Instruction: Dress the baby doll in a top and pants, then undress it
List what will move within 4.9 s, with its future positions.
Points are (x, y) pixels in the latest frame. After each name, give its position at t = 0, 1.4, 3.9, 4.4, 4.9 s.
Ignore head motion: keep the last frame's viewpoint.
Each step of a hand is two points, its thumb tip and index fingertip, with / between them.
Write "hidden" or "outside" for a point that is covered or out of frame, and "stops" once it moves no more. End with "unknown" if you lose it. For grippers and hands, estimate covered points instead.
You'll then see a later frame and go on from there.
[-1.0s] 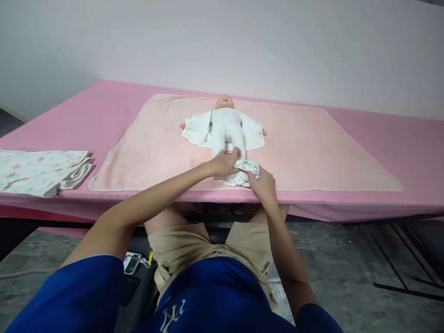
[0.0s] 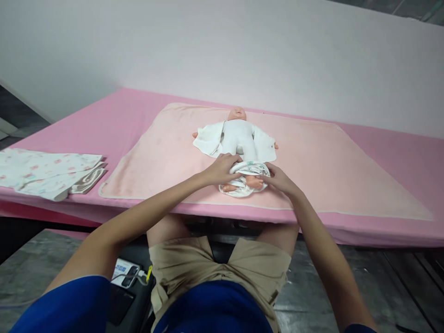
white patterned baby pants: (246, 176) (239, 171) (236, 157) stops
left hand: (243, 174)/(241, 167) (231, 152)/(221, 160) unknown
right hand: (256, 177)/(258, 172) (251, 155)/(256, 159) (251, 124)/(249, 137) (247, 123)/(252, 135) (251, 121)/(254, 132)

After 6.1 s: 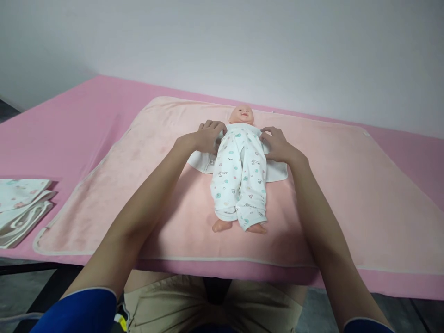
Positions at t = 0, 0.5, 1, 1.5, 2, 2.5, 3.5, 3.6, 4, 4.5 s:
white patterned baby pants: (240, 174) (239, 170) (240, 170) (242, 171) (242, 172) (242, 171) (240, 177) (238, 178) (239, 185) (242, 186)
left hand: (220, 154)/(225, 138) (224, 145)/(226, 132) (232, 143)/(227, 132) (227, 141)/(226, 132) (226, 130)/(226, 134) unknown
right hand: (259, 158)/(260, 146) (253, 143)/(258, 139) (253, 142)/(256, 137) (259, 139)/(258, 139) (260, 133)/(259, 135) (257, 129)/(261, 134) (238, 223)/(239, 225) (239, 225)/(241, 227) (246, 232)/(246, 234) (247, 238)/(246, 238)

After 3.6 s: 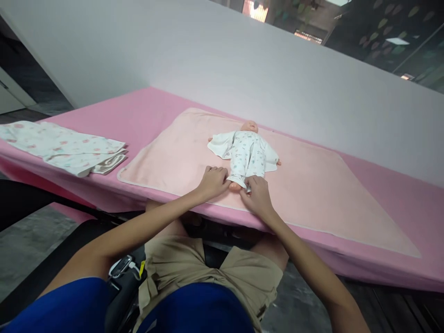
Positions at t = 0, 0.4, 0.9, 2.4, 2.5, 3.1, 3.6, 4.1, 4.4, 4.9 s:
left hand: (230, 179)/(226, 181) (231, 188)/(230, 183) (227, 192)/(227, 188) (247, 191)/(246, 191) (249, 191)/(247, 191) (237, 196)/(237, 190) (240, 185)/(230, 188) (236, 180)/(236, 184) (237, 186)/(238, 187) (242, 180)/(245, 184)
right hand: (244, 189)/(245, 189) (248, 192)/(248, 192) (248, 196)/(248, 196) (256, 197)/(260, 191) (257, 195)/(262, 193) (267, 198)/(268, 191) (253, 187)/(254, 183) (262, 184)/(259, 181) (261, 185)/(257, 182) (259, 188)/(265, 181)

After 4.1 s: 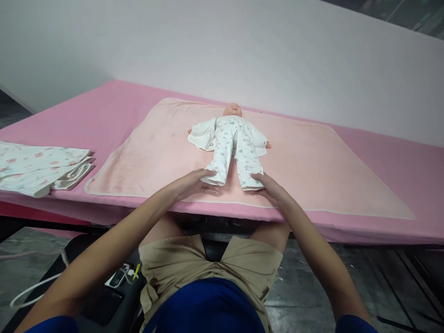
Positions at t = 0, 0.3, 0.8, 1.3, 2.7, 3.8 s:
white patterned baby pants: (235, 151) (235, 151) (234, 152) (234, 150) (232, 163) (234, 162)
left hand: (219, 173)/(221, 177) (222, 179)/(224, 180) (227, 172)/(232, 176) (226, 176)/(235, 180) (229, 122)/(225, 120) (218, 130)/(219, 127)
right hand: (249, 173)/(247, 170) (248, 175)/(245, 171) (247, 178)/(254, 169) (234, 185)/(232, 179) (244, 125)/(246, 125) (245, 131)/(246, 132)

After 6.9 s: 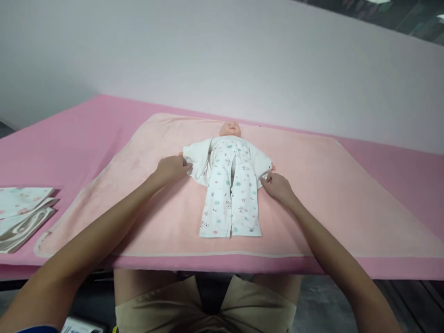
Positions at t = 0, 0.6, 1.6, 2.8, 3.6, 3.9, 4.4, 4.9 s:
right hand: (262, 177)/(269, 182) (247, 181)/(249, 179) (234, 153)/(239, 156) (230, 159)/(237, 153) (232, 154)/(238, 158) (233, 155)/(238, 160) (232, 155)/(238, 160) (235, 154)/(238, 150)

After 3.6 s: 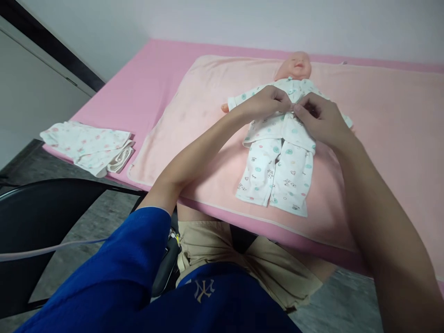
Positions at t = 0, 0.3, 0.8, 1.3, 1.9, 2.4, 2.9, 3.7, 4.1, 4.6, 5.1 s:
left hand: (294, 108)/(284, 112) (293, 110)/(283, 114) (291, 108)/(284, 112) (289, 110)/(286, 101) (294, 94)/(282, 94) (293, 93)/(279, 93) (297, 90)/(280, 95) (295, 92)/(282, 97) (297, 92)/(281, 95) (296, 90)/(279, 94) (295, 91)/(286, 87)
right hand: (291, 106)/(298, 115) (292, 109)/(296, 117) (290, 108)/(296, 117) (296, 108)/(300, 102) (297, 88)/(301, 85) (298, 91)/(303, 89) (296, 93)/(304, 94) (294, 93)/(297, 93) (293, 90)/(301, 95) (302, 81)/(301, 98) (300, 85)/(304, 91)

